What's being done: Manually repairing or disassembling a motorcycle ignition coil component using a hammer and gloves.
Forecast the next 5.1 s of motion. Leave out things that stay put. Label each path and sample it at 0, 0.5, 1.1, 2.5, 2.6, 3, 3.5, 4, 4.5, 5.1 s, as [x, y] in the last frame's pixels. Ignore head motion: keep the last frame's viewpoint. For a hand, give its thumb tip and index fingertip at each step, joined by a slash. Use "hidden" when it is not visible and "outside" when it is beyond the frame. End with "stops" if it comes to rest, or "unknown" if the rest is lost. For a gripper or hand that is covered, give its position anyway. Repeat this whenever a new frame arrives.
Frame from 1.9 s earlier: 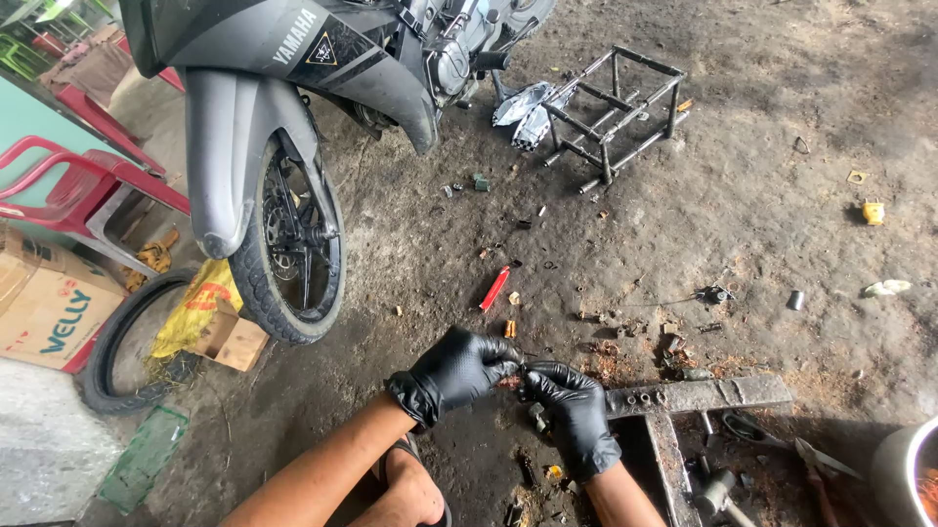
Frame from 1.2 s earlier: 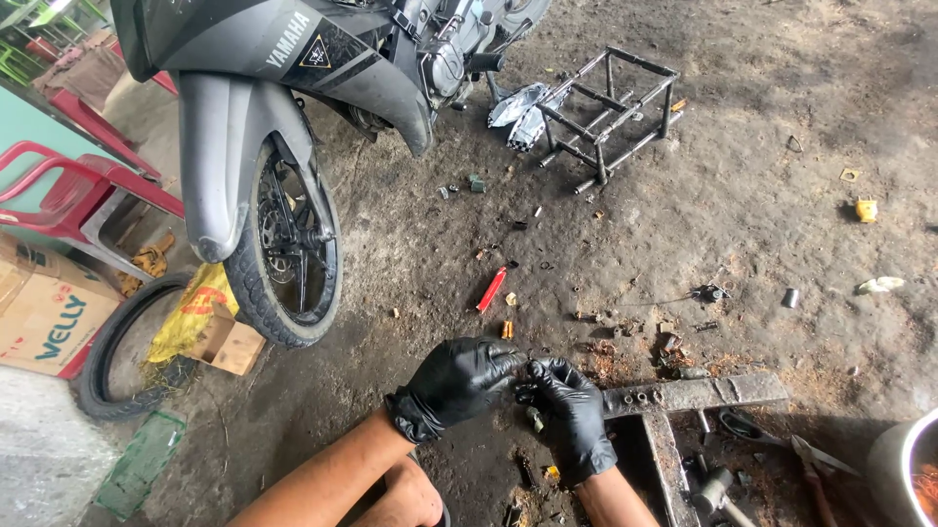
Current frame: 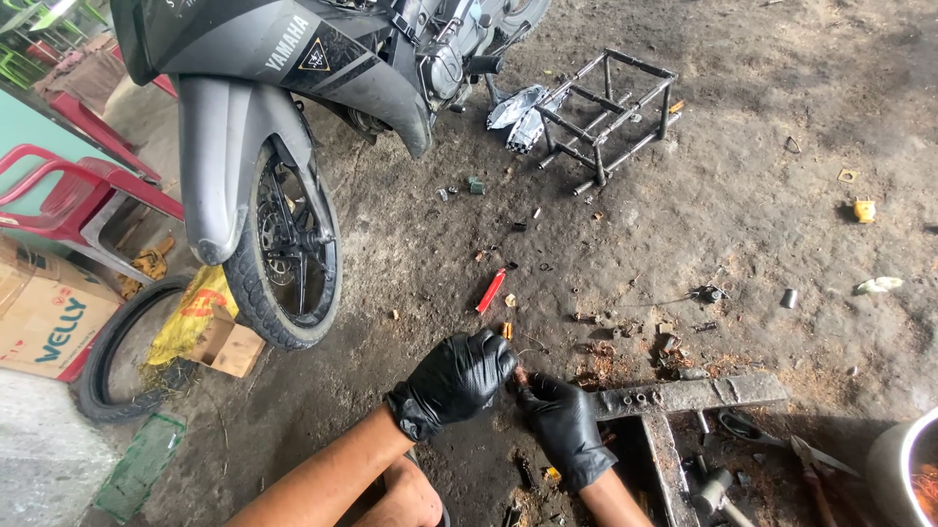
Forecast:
small copper wire coil: [522, 378] [509, 399] [511, 403] [519, 399] [518, 397] [512, 396] [516, 380] [524, 380] stops
left hand: [503, 367]/[505, 348] [503, 372]/[510, 353] [500, 351]/[496, 342] [521, 395]/[526, 379] [519, 391]/[520, 379] [514, 368]/[516, 360] [486, 351]/[492, 332] [515, 373]/[519, 361] [517, 366]/[518, 361] [503, 357]/[507, 336]
right hand: [517, 389]/[519, 379] [518, 416]/[504, 396] [525, 425]/[502, 396] [535, 378]/[517, 396] [534, 377]/[517, 395] [538, 385]/[518, 384] [539, 376]/[522, 376] [528, 388]/[524, 373] [528, 389]/[518, 371] [520, 390]/[526, 355]

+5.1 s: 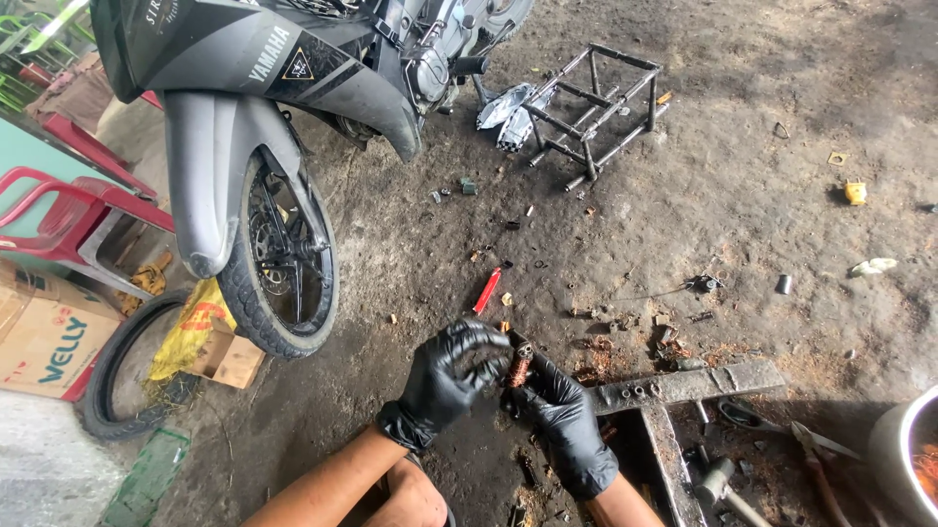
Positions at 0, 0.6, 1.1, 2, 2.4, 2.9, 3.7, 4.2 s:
left hand: [497, 356]/[500, 335] [509, 393]/[510, 375] [504, 398]/[502, 387] [494, 360]/[502, 338] [502, 375]/[498, 366] [475, 357]/[478, 335] [492, 362]/[493, 351] [485, 345]/[488, 326]
right hand: [517, 387]/[522, 353] [518, 404]/[523, 362] [518, 402]/[518, 363] [524, 397]/[531, 359] [531, 393]/[532, 372] [524, 398]/[525, 382] [526, 392]/[526, 385] [528, 394]/[532, 380]

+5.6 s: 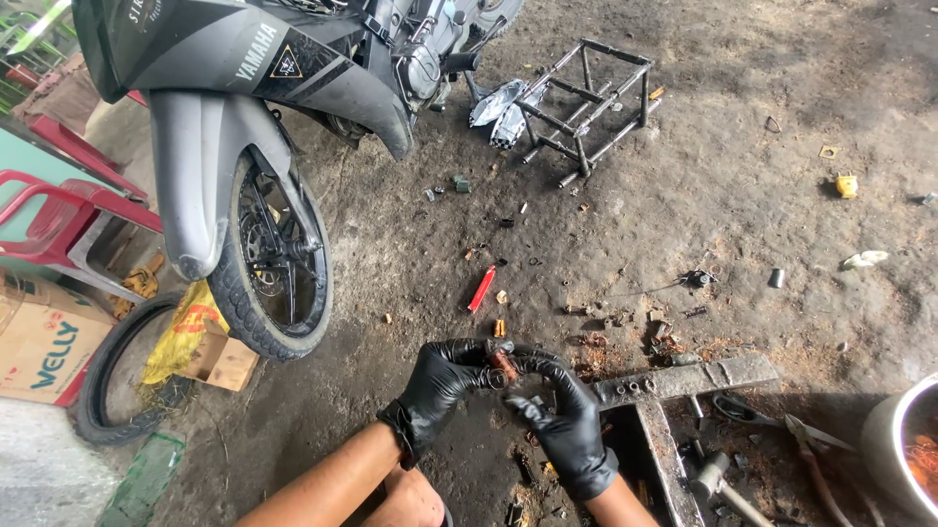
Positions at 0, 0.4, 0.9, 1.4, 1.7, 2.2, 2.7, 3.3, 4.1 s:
small copper wire coil: [504, 365] [516, 359] [508, 365] [503, 379] [500, 388] [511, 381] [519, 382] [513, 392] [516, 378]
left hand: [499, 372]/[504, 347] [496, 366]/[498, 357] [458, 328]/[459, 324] [507, 397]/[516, 363] [504, 379]/[507, 367] [477, 371]/[505, 351] [482, 360]/[484, 357] [503, 385]/[508, 374] [500, 363]/[498, 357]
right hand: [515, 395]/[523, 357] [523, 385]/[530, 360] [530, 378]/[529, 358] [530, 378]/[525, 367] [530, 379]/[524, 370] [526, 376]/[517, 373] [539, 372]/[524, 369] [533, 382]/[525, 369] [537, 368]/[520, 374]

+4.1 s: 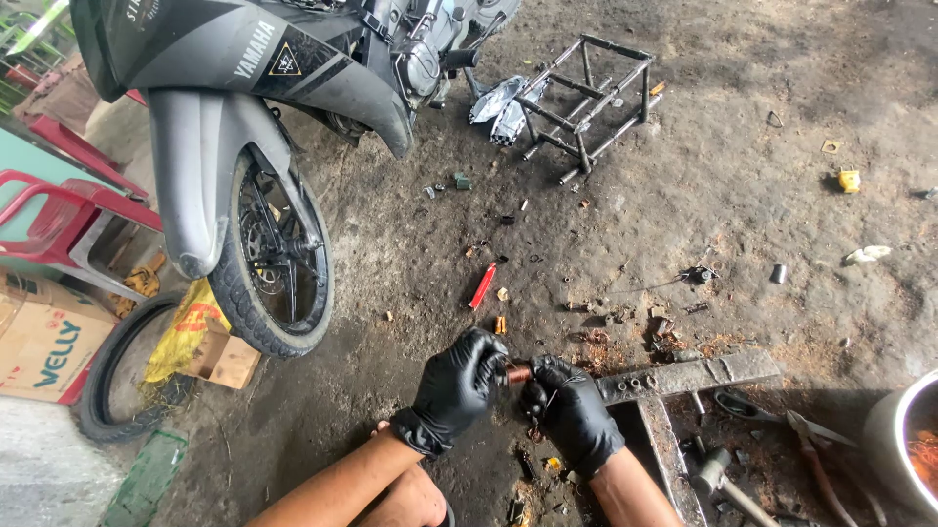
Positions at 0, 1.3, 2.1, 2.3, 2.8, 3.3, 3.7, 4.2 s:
small copper wire coil: [516, 373] [532, 356] [526, 362] [527, 370] [537, 351] [523, 371] [500, 419] [535, 352]
left hand: [500, 358]/[498, 353] [498, 359]/[504, 333] [502, 364]/[504, 362] [502, 357]/[507, 356] [501, 355]/[506, 346] [499, 350]/[502, 349] [503, 354]/[504, 350] [517, 378]/[518, 376]
right hand: [537, 364]/[520, 369] [546, 365]/[527, 356] [535, 373]/[528, 369] [533, 375]/[524, 369] [543, 368]/[532, 372] [540, 382]/[543, 403] [531, 411]/[523, 397] [552, 365]/[550, 353]

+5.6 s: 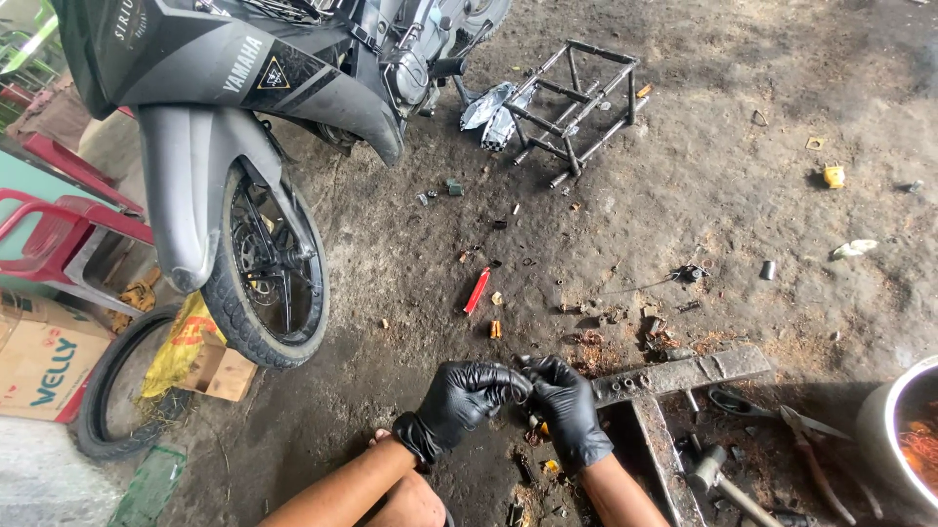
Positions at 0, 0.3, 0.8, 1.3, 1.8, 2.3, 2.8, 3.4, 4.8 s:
small copper wire coil: [522, 375] [510, 368] [505, 381] [503, 379] [527, 371] [517, 360] [505, 388] [509, 379] [519, 398]
left hand: [509, 381]/[519, 379] [503, 410]/[511, 405] [419, 326]/[425, 311] [495, 371]/[497, 359] [481, 346]/[493, 351] [513, 372]/[515, 351] [493, 366]/[497, 361] [465, 318]/[490, 321] [498, 392]/[510, 380]
right hand: [530, 369]/[522, 366] [537, 365]/[534, 357] [532, 372]/[521, 360] [530, 373]/[518, 366] [541, 368]/[527, 350] [539, 370]/[535, 343] [533, 384]/[525, 364] [534, 382]/[527, 361] [534, 377]/[521, 379]

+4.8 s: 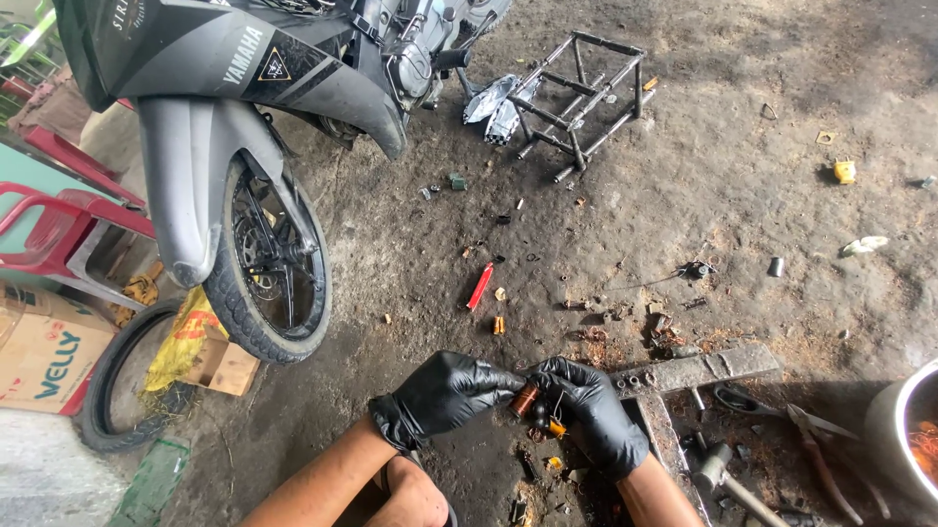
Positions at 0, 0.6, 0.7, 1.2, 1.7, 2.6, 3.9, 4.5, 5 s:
small copper wire coil: [525, 400] [518, 411] [519, 406] [518, 401] [519, 411] [523, 368] [520, 370] [516, 362] [512, 368]
left hand: [505, 393]/[517, 381] [497, 386]/[507, 371] [498, 392]/[510, 379] [504, 393]/[516, 344] [513, 397]/[529, 372] [487, 375]/[502, 345] [497, 368]/[502, 352] [504, 366]/[504, 339] [499, 368]/[499, 352]
right hand: [541, 379]/[528, 380] [533, 388]/[522, 393] [531, 384]/[521, 388] [541, 376]/[528, 378] [533, 387]/[520, 386] [542, 370]/[533, 361] [534, 389]/[540, 363] [525, 401]/[530, 383] [518, 404]/[517, 386]

